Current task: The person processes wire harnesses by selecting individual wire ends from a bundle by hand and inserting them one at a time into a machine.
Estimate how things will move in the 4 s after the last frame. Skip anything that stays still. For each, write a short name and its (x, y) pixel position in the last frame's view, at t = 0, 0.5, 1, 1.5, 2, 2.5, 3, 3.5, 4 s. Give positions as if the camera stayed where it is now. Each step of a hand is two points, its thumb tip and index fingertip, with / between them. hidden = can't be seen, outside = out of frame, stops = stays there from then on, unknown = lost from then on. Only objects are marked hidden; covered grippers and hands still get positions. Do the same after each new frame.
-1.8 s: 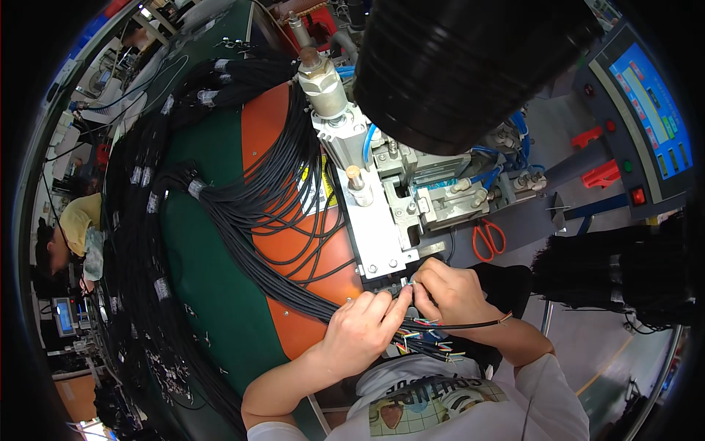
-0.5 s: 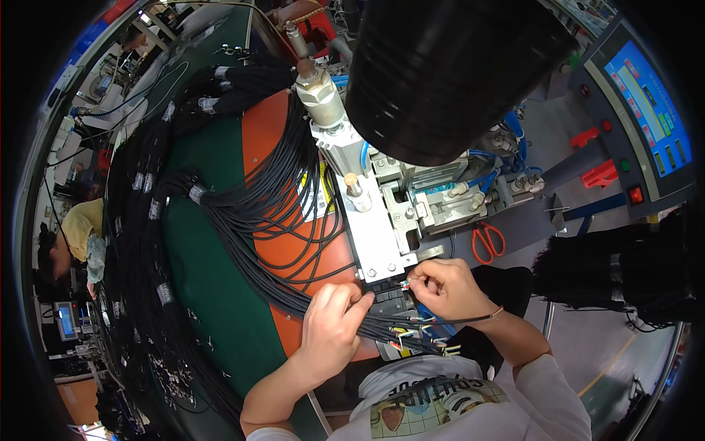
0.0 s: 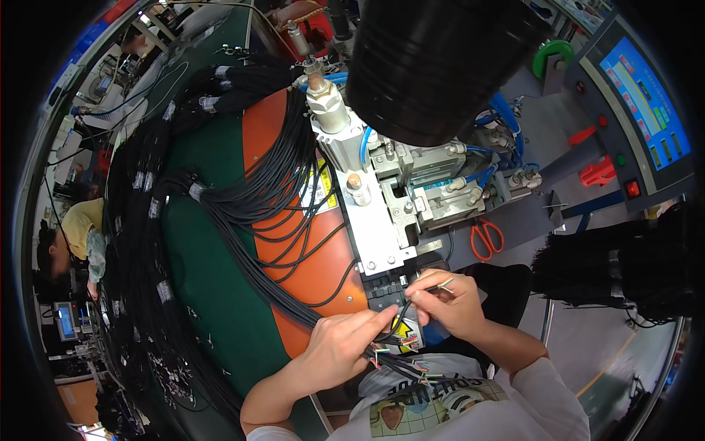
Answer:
left hand: (367, 347)/(394, 309) (368, 331)/(376, 301) (376, 340)/(385, 307) (386, 329)/(390, 312) (391, 334)/(390, 321) (386, 328)/(403, 290) (384, 329)/(404, 288) (382, 319)/(401, 283) (352, 310)/(360, 285)
right hand: (415, 299)/(410, 294) (440, 275)/(435, 271) (420, 301)/(408, 297) (401, 308)/(399, 290) (409, 310)/(398, 303) (413, 290)/(423, 290) (413, 288)/(417, 284) (412, 285)/(413, 279) (413, 294)/(406, 281)

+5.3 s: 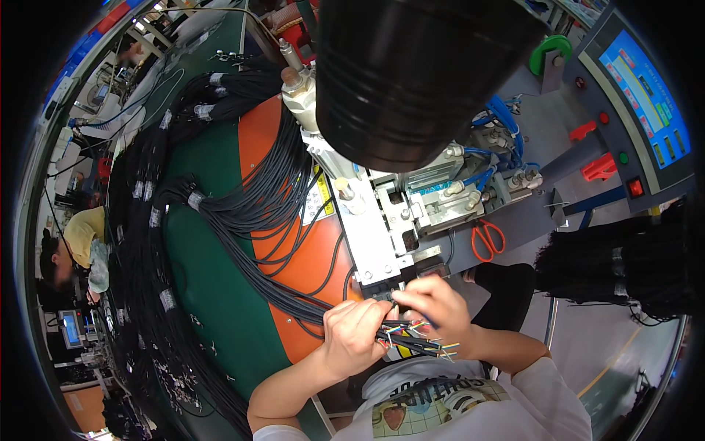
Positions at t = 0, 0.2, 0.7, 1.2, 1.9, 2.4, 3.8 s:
left hand: (393, 326)/(391, 310) (391, 324)/(391, 308) (391, 331)/(395, 315) (386, 319)/(392, 290) (384, 330)/(402, 290) (386, 325)/(403, 290) (393, 322)/(390, 313)
right hand: (406, 313)/(398, 288) (410, 307)/(400, 289) (416, 304)/(405, 301) (413, 292)/(416, 287) (412, 291)/(417, 286) (412, 290)/(411, 281) (407, 315)/(398, 287)

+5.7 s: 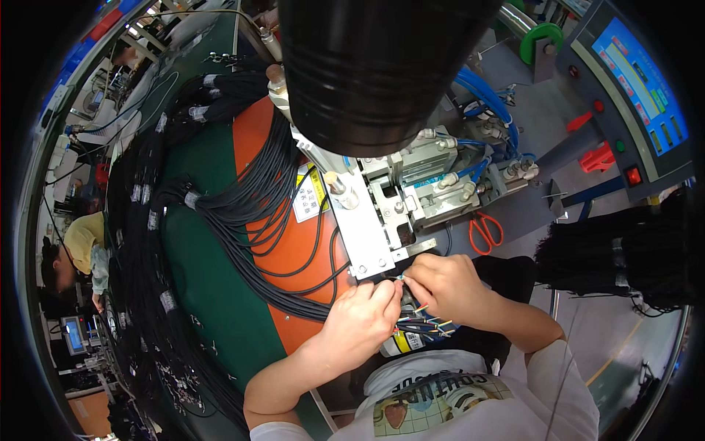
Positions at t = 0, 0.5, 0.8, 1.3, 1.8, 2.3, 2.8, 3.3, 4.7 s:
left hand: (385, 321)/(401, 284) (356, 315)/(368, 291) (384, 329)/(382, 308) (390, 316)/(387, 309) (390, 323)/(389, 317) (384, 321)/(386, 320) (386, 319)/(391, 299) (387, 323)/(403, 287) (383, 316)/(400, 282)
right hand: (412, 287)/(410, 275) (414, 286)/(411, 269) (407, 309)/(395, 296) (398, 301)/(391, 283) (412, 299)/(400, 295) (412, 300)/(398, 295) (411, 291)/(421, 289) (411, 289)/(414, 281) (413, 279)/(413, 274)

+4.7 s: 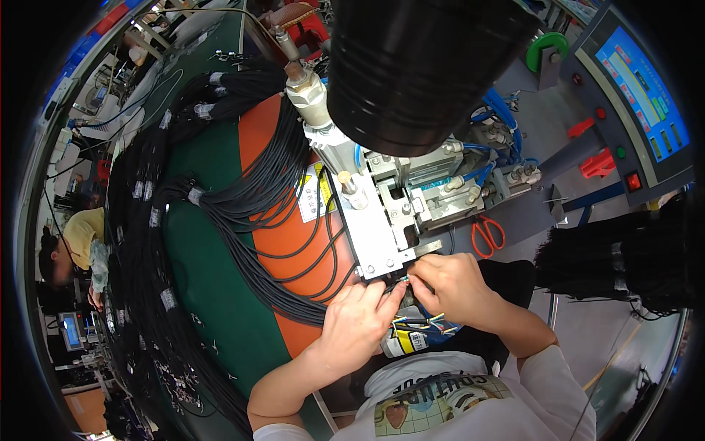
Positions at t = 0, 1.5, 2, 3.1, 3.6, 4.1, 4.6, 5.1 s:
tied bundle of black cables with colored wire ends: (261, 284) (257, 282) (259, 281) (259, 277) (259, 278) (259, 279) (254, 281) (254, 270)
left hand: (386, 317)/(404, 284) (382, 325)/(379, 311) (395, 314)/(389, 311) (392, 333)/(388, 325) (383, 322)/(397, 285) (386, 328)/(406, 283) (362, 316)/(379, 291) (368, 321)/(364, 315)
right hand: (416, 281)/(417, 276) (412, 296)/(399, 291) (403, 302)/(401, 278) (417, 301)/(409, 300) (415, 289)/(421, 286) (415, 288)/(422, 285) (414, 283)/(416, 278) (395, 325)/(386, 309)

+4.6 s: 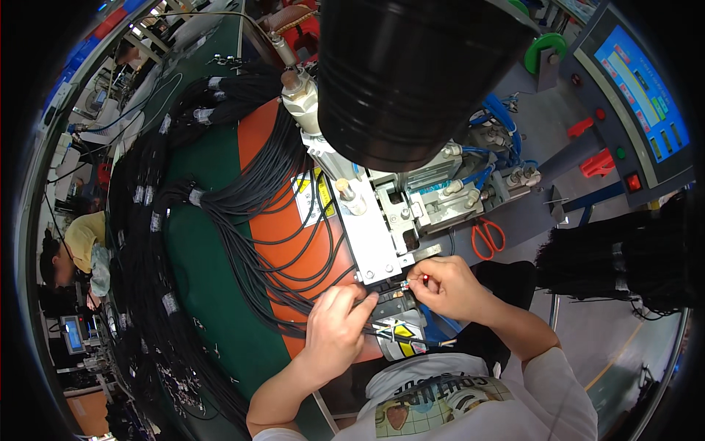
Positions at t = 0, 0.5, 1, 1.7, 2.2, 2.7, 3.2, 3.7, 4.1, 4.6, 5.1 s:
left hand: (362, 319)/(378, 294) (368, 324)/(363, 318) (390, 339)/(385, 325) (396, 316)/(393, 308) (390, 321)/(391, 316) (391, 327)/(388, 323) (388, 322)/(403, 288) (391, 322)/(405, 289) (390, 324)/(404, 291) (390, 322)/(404, 287) (359, 318)/(372, 294)
right hand: (413, 286)/(416, 281) (394, 328)/(385, 312) (402, 319)/(396, 313) (416, 297)/(402, 287) (414, 296)/(396, 294) (408, 301)/(405, 298) (413, 291)/(419, 286) (412, 292)/(414, 285) (414, 291)/(415, 286) (417, 289)/(414, 280) (414, 285)/(415, 278)

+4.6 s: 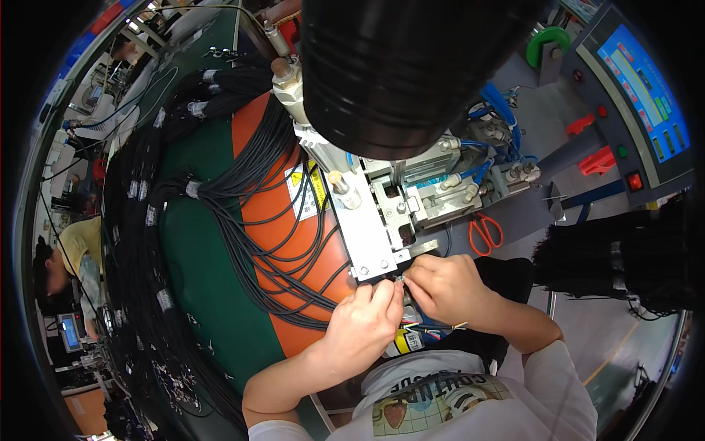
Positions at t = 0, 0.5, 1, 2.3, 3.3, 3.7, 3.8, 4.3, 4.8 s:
left hand: (386, 319)/(401, 283) (355, 314)/(368, 291) (361, 320)/(360, 306) (392, 307)/(389, 300) (394, 318)/(394, 312) (378, 320)/(393, 286) (383, 318)/(395, 283) stops
right hand: (414, 285)/(411, 277) (411, 281)/(412, 274) (393, 307)/(387, 294) (409, 295)/(394, 292) (409, 303)/(407, 295) (410, 287)/(414, 282) (411, 287)/(414, 282) (411, 286)/(414, 280) (411, 281)/(413, 274)

